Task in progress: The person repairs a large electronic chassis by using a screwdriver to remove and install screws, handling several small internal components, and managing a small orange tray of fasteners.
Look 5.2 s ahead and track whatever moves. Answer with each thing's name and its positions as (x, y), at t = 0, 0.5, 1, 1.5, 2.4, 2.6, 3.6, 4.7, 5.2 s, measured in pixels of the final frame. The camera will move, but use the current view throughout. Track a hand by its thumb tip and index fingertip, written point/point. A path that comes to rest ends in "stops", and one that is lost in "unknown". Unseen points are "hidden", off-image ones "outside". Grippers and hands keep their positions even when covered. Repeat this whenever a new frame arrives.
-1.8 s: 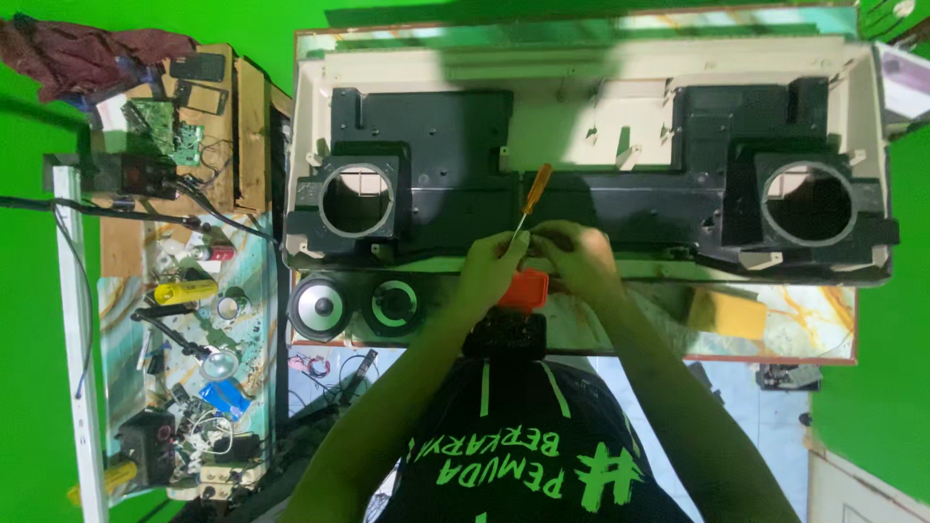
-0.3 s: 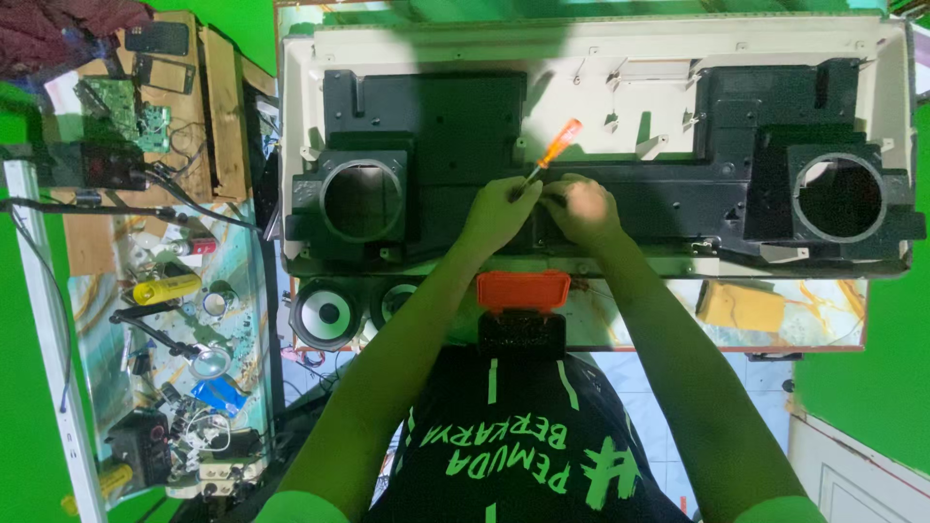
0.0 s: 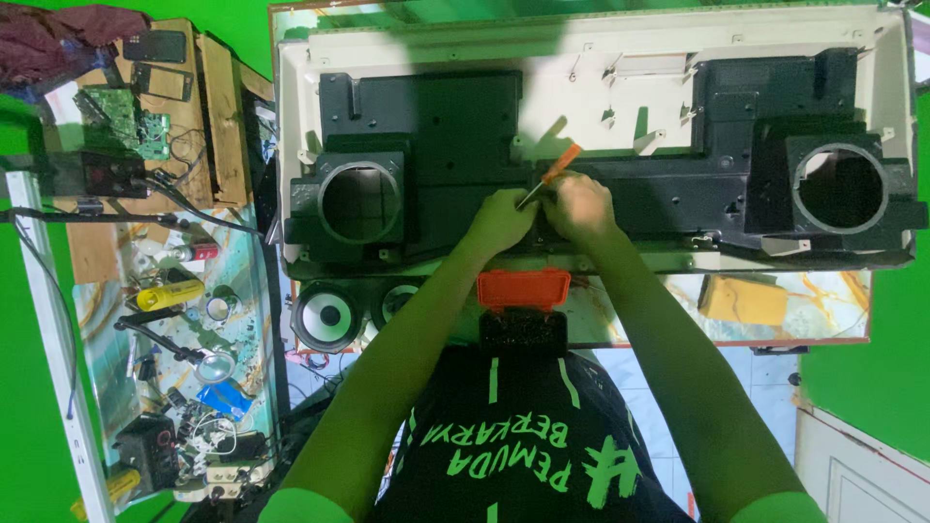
orange-handled screwdriver: (551, 173) (539, 155) (531, 154) (531, 158) (534, 160) (533, 160) (536, 162) (546, 172) (541, 170)
left hand: (535, 204)/(529, 210) (518, 194)/(528, 189) (513, 195)/(525, 192) (514, 196)/(526, 191) (515, 197)/(527, 193) (515, 196)/(527, 192) (516, 198)/(526, 195) (525, 200)/(530, 189) (520, 201)/(517, 195)
right hand: (541, 198)/(549, 185) (544, 196)/(542, 187) (544, 199)/(542, 190) (544, 198)/(539, 188) (552, 204)/(546, 187) (544, 204)/(544, 201) (550, 206)/(549, 207) (547, 198)/(545, 185) (549, 205)/(544, 191)

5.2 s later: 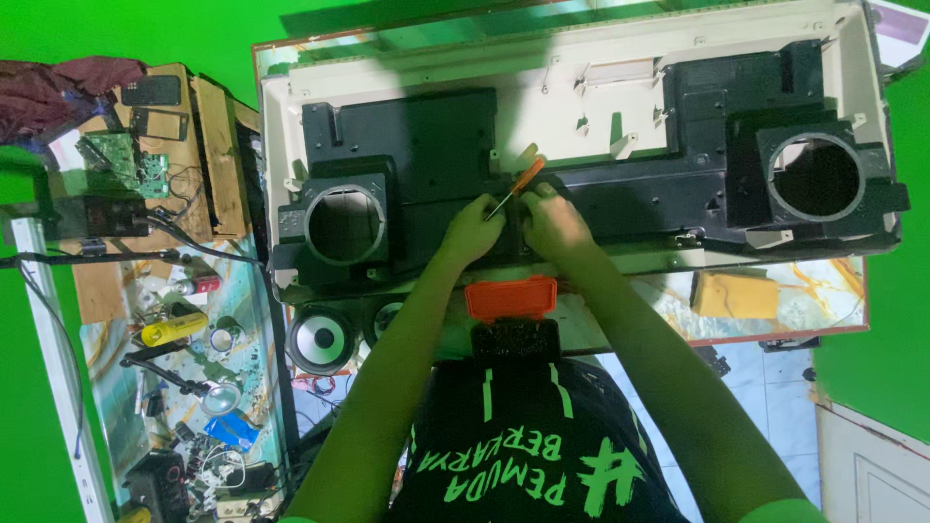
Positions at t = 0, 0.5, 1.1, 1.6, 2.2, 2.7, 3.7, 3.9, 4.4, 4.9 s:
right hand: (527, 219)/(522, 205) (525, 211)/(526, 202) (525, 217)/(524, 200) (526, 217)/(522, 204) (524, 216)/(521, 203) (528, 222)/(523, 199) (534, 207)/(536, 206) (536, 212)/(534, 202) (547, 206)/(547, 215) (538, 214)/(534, 213)

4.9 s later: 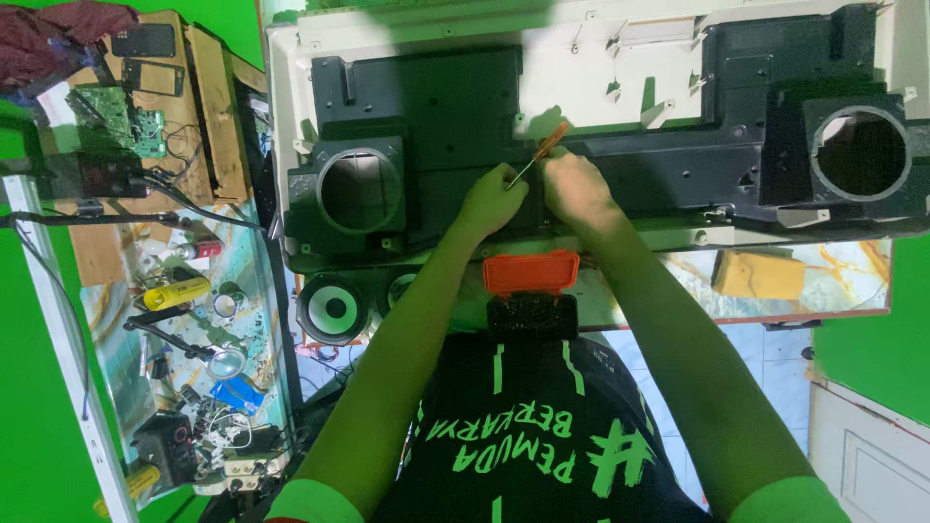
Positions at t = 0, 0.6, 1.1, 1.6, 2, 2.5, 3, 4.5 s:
orange-handled screwdriver: (541, 151) (541, 155) (541, 153) (541, 152) (541, 152) (624, 157) (688, 168) (658, 153)
left hand: (524, 186)/(516, 184) (524, 186)/(516, 182) (524, 188)/(516, 187) (524, 187)/(515, 185) (522, 180)/(517, 179) (561, 190)/(557, 183) (573, 203)/(588, 185) (537, 183)/(536, 170)
right hand: (558, 185)/(554, 184) (555, 193)/(557, 194) (553, 191)/(554, 190) (554, 193)/(555, 196) (550, 192)/(552, 164) (582, 178)/(573, 173) (607, 190)/(606, 189) (578, 169)/(581, 168)

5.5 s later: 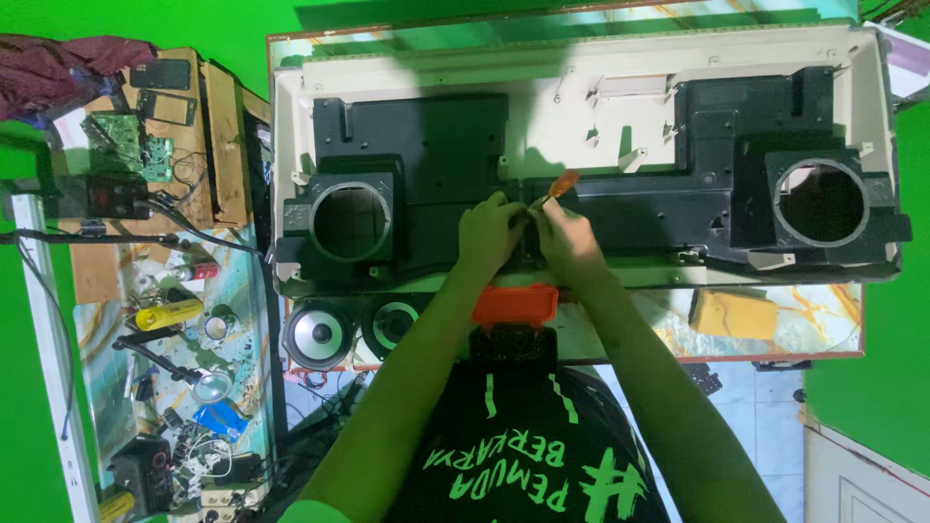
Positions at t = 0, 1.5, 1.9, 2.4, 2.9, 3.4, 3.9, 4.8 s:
orange-handled screwdriver: (555, 190) (578, 226) (574, 226) (569, 225) (577, 225) (577, 222) (578, 218) (571, 208)
left hand: (525, 219)/(522, 209) (569, 233)/(571, 209) (567, 234)/(576, 213) (563, 236)/(567, 208) (575, 237)/(578, 211) (577, 238)/(584, 211) (572, 229)/(569, 208) (571, 221)/(568, 196)
right hand: (544, 223)/(543, 203) (566, 233)/(571, 212) (580, 241)/(570, 215) (563, 238)/(569, 215) (574, 230)/(580, 214) (575, 242)/(572, 222) (583, 234)/(584, 206) (586, 221)/(584, 197)

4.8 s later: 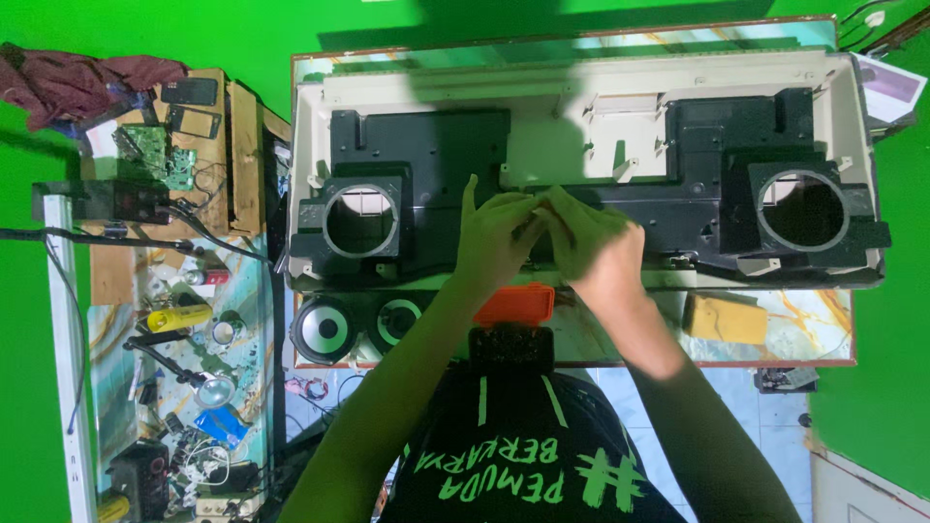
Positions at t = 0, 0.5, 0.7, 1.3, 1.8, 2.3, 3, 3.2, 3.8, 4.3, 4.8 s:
orange-handled screwdriver: (542, 206) (541, 211) (536, 209) (530, 205) (535, 201) (519, 217) (479, 286) (472, 315) (501, 362) (502, 366) (503, 375)
left hand: (545, 221)/(542, 199) (541, 221)/(542, 205) (536, 220)/(538, 209) (532, 216)/(533, 206) (534, 218)/(537, 200) (529, 233)/(520, 230) (489, 303)/(483, 297) (486, 324)/(473, 325) (499, 373)/(490, 350) (500, 373)/(491, 353) (493, 380)/(489, 368)
right hand: (552, 215)/(549, 191) (549, 216)/(544, 197) (544, 219)/(536, 196) (538, 210)/(535, 196) (533, 207)/(534, 194) (576, 246)/(581, 249) (531, 303)/(532, 294) (531, 327)/(532, 312) (535, 366)/(531, 357) (534, 346)/(513, 330) (535, 345)/(519, 335)

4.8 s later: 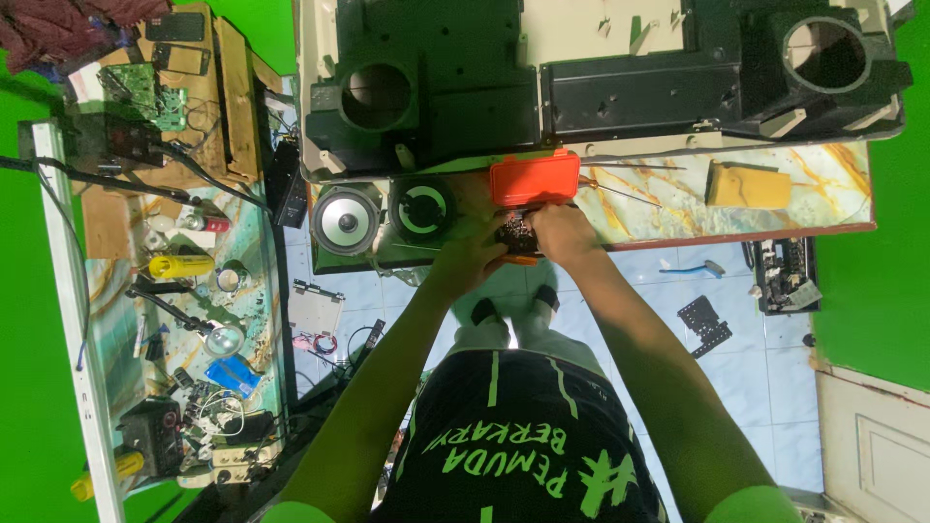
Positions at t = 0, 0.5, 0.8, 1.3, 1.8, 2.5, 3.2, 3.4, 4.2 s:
orange-handled screwdriver: (517, 259) (518, 250) (524, 212) (543, 202) (545, 200) (541, 152) (548, 121) (530, 93) (515, 98)
left hand: (507, 264)/(502, 253) (507, 258)/(509, 239) (518, 223)/(514, 214) (555, 218)/(552, 205) (546, 210)/(537, 195) (558, 160)/(545, 151) (557, 132)/(552, 122) (537, 105)/(531, 119) (519, 102)/(522, 109)
right hand: (547, 234)/(531, 228) (545, 236)/(547, 224) (557, 222)/(557, 219) (559, 210)/(555, 213) (553, 211)/(546, 215) (573, 167)/(562, 159) (572, 123)/(563, 126) (564, 113)/(557, 110) (535, 95)/(536, 90)

